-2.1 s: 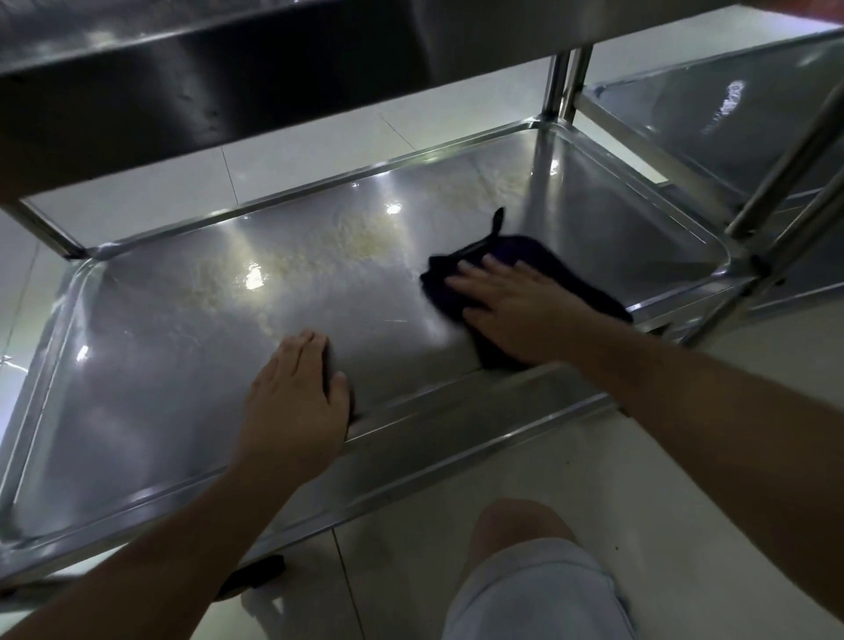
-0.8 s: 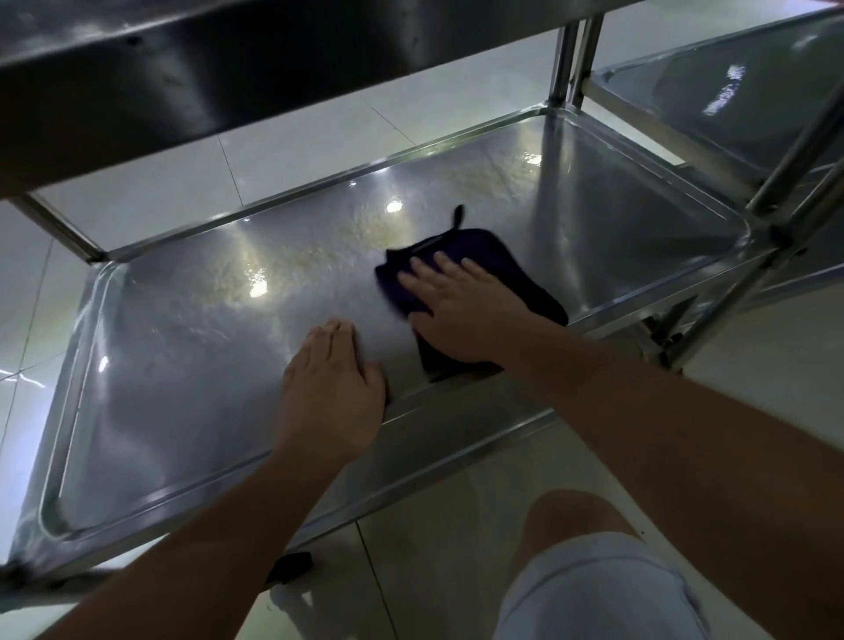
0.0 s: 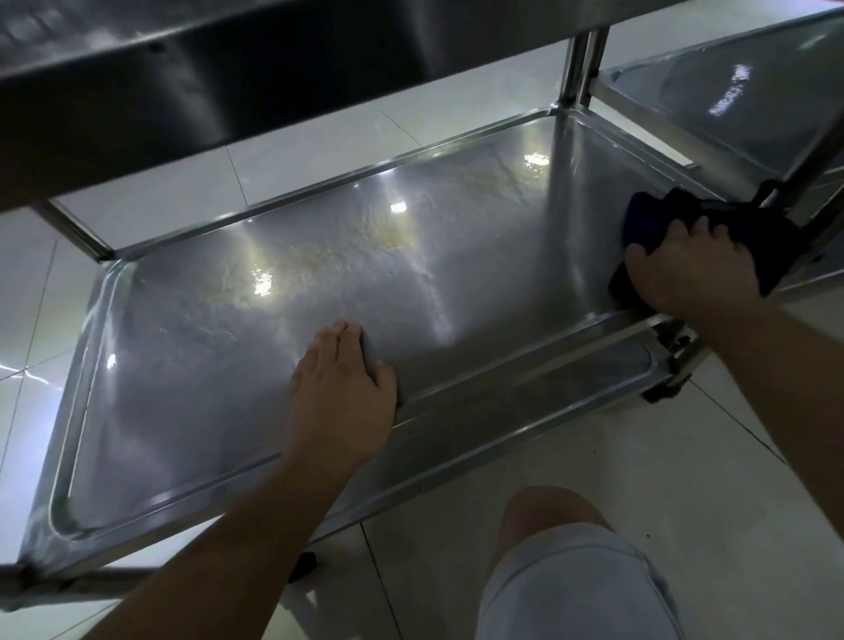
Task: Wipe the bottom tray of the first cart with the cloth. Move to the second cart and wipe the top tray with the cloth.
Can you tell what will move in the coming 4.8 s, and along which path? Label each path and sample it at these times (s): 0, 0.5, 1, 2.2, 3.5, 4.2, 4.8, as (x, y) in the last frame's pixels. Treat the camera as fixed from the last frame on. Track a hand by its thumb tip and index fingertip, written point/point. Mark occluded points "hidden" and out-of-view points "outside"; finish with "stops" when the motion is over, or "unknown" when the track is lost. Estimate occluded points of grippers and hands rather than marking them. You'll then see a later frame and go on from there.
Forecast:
dark purple cloth: (705, 244) (527, 333) (444, 378) hidden hidden hidden outside
right hand: (643, 246)/(685, 233) (494, 335)/(525, 366) (417, 357)/(455, 390) unknown

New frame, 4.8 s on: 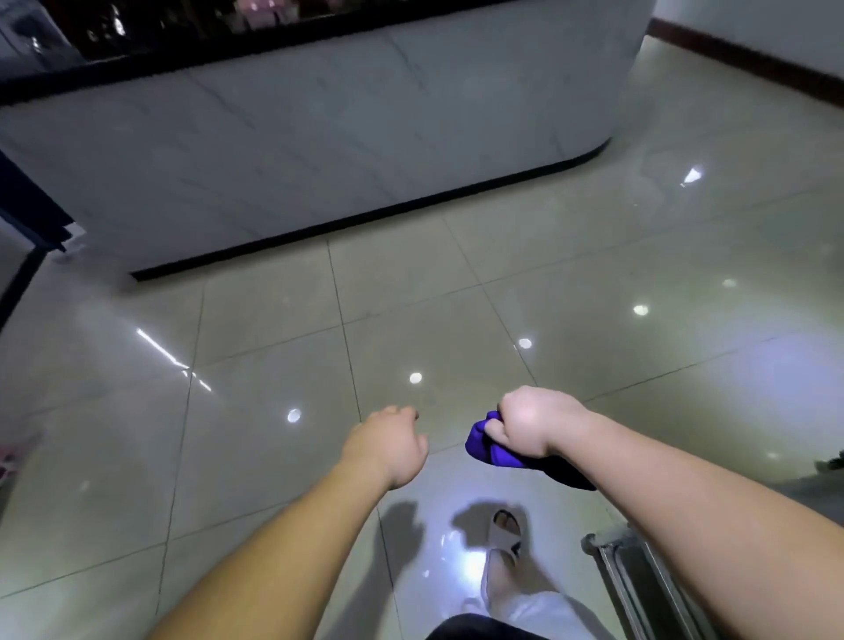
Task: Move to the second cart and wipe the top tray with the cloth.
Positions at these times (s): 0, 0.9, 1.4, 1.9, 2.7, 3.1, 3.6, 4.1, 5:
dark purple cloth: (521, 455) (627, 237) (723, 224) outside outside outside outside outside outside
left hand: (421, 431)/(411, 413) (556, 209)/(552, 207) (677, 183)/(677, 183) (791, 170)/(791, 173) outside outside outside outside outside
right hand: (494, 416)/(524, 433) (615, 215)/(629, 226) (723, 202)/(732, 215) outside outside outside outside outside outside

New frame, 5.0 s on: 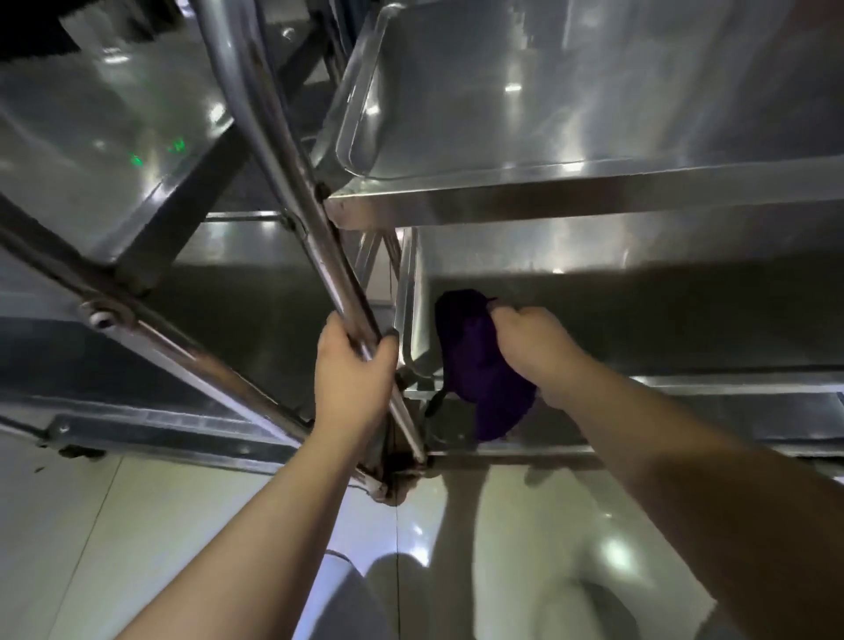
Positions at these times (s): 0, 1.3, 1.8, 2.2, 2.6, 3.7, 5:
dark purple cloth: (480, 363) (534, 282) (631, 300) (449, 342) (711, 335) (564, 341) (688, 335)
left hand: (391, 335)/(374, 333) (379, 318)/(380, 336) (380, 322)/(374, 342) (376, 316)/(376, 333) (378, 318)/(375, 338) (382, 321)/(384, 332) (591, 345)/(575, 331)
right hand: (492, 303)/(488, 341) (499, 280)/(502, 256) (584, 288)/(593, 274) (414, 351)/(406, 318) (664, 323)/(666, 295) (531, 344)/(518, 315) (657, 319)/(646, 294)

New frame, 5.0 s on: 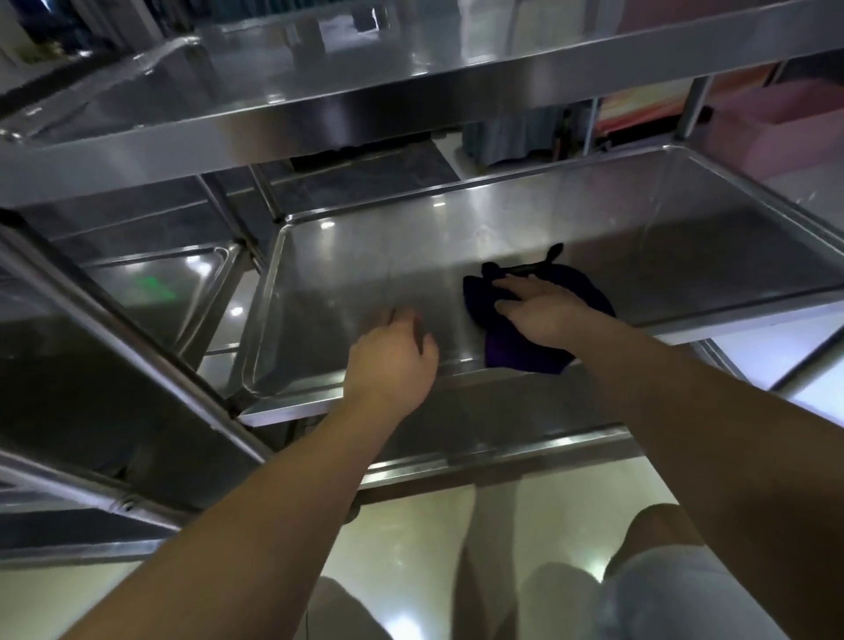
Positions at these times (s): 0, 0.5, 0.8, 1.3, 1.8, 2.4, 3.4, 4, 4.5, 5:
dark purple cloth: (533, 313) (532, 317) (603, 303) (788, 257) (506, 267) (756, 228) (692, 252) (609, 332) (803, 287) (636, 326)
left hand: (425, 334)/(415, 323) (451, 309)/(440, 305) (454, 314)/(440, 306) (457, 320)/(436, 302) (457, 318)/(435, 298) (453, 318)/(436, 298) (459, 318)/(440, 301) (453, 325)/(439, 306) (452, 321)/(439, 301) (450, 317)/(439, 302)
right hand: (498, 301)/(491, 281) (491, 304)/(484, 277) (560, 290)/(553, 262) (740, 234)/(745, 223) (471, 269)/(462, 247) (714, 211)/(723, 201) (650, 237)/(653, 220) (562, 327)/(569, 302) (747, 266)/(767, 264) (585, 330)/(603, 311)

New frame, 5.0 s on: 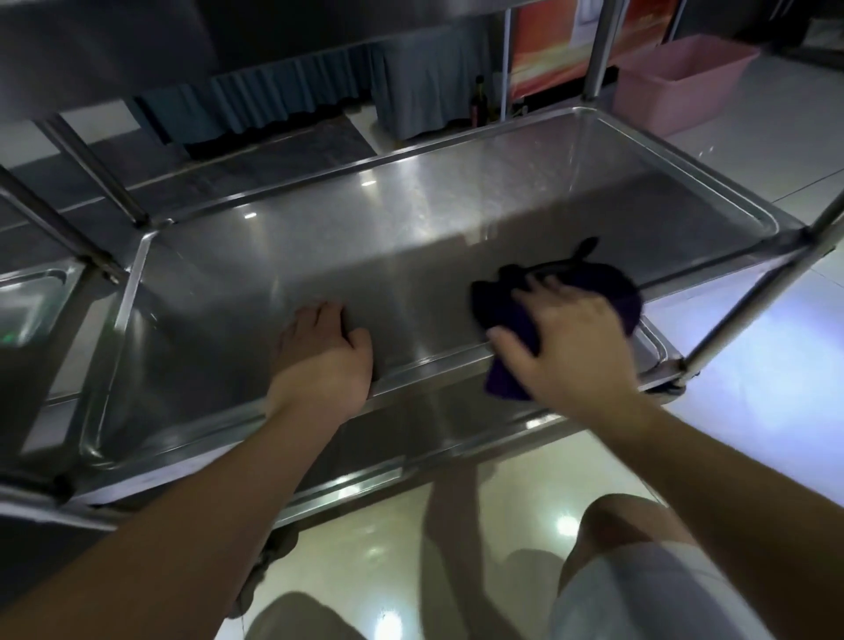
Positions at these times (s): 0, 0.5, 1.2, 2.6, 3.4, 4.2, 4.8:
dark purple cloth: (551, 317) (430, 373) (408, 491) (267, 494) (300, 419) (275, 452) (437, 428)
left hand: (347, 329)/(336, 310) (337, 328)/(339, 329) (328, 476)/(335, 423) (201, 517)/(181, 516) (185, 497)/(184, 520) stops
right hand: (496, 329)/(517, 301) (396, 354)/(417, 368) (386, 426)/(395, 461) (240, 480)/(259, 471) (260, 426)/(267, 397) (237, 464)/(242, 429) (407, 435)/(410, 399)

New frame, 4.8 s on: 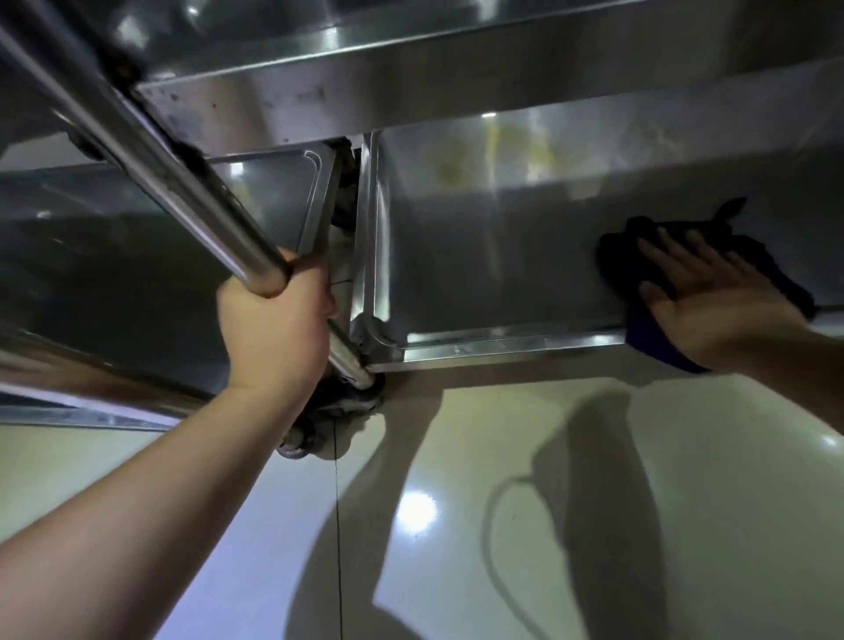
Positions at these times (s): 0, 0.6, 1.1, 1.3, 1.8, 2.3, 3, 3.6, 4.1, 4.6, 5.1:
dark purple cloth: (696, 284) (467, 250) (523, 300) (691, 280) (779, 282) (717, 291) outside outside (814, 186) outside (826, 275)
left hand: (314, 266)/(318, 296) (312, 271)/(311, 295) (313, 271)/(327, 293) (312, 277)/(326, 290) (385, 399)/(360, 417) (581, 330)/(573, 321) (602, 289)/(563, 257) (612, 287)/(567, 255) (598, 290)/(571, 255) (606, 288)/(572, 254) (598, 294)/(568, 258)
right hand: (643, 282)/(638, 238) (413, 243)/(419, 207) (481, 313)/(460, 269) (648, 286)/(625, 238) (719, 282)/(704, 234) (659, 291)/(650, 243) outside (807, 189)/(812, 154) (767, 179)/(755, 143) outside (780, 272)/(765, 230)

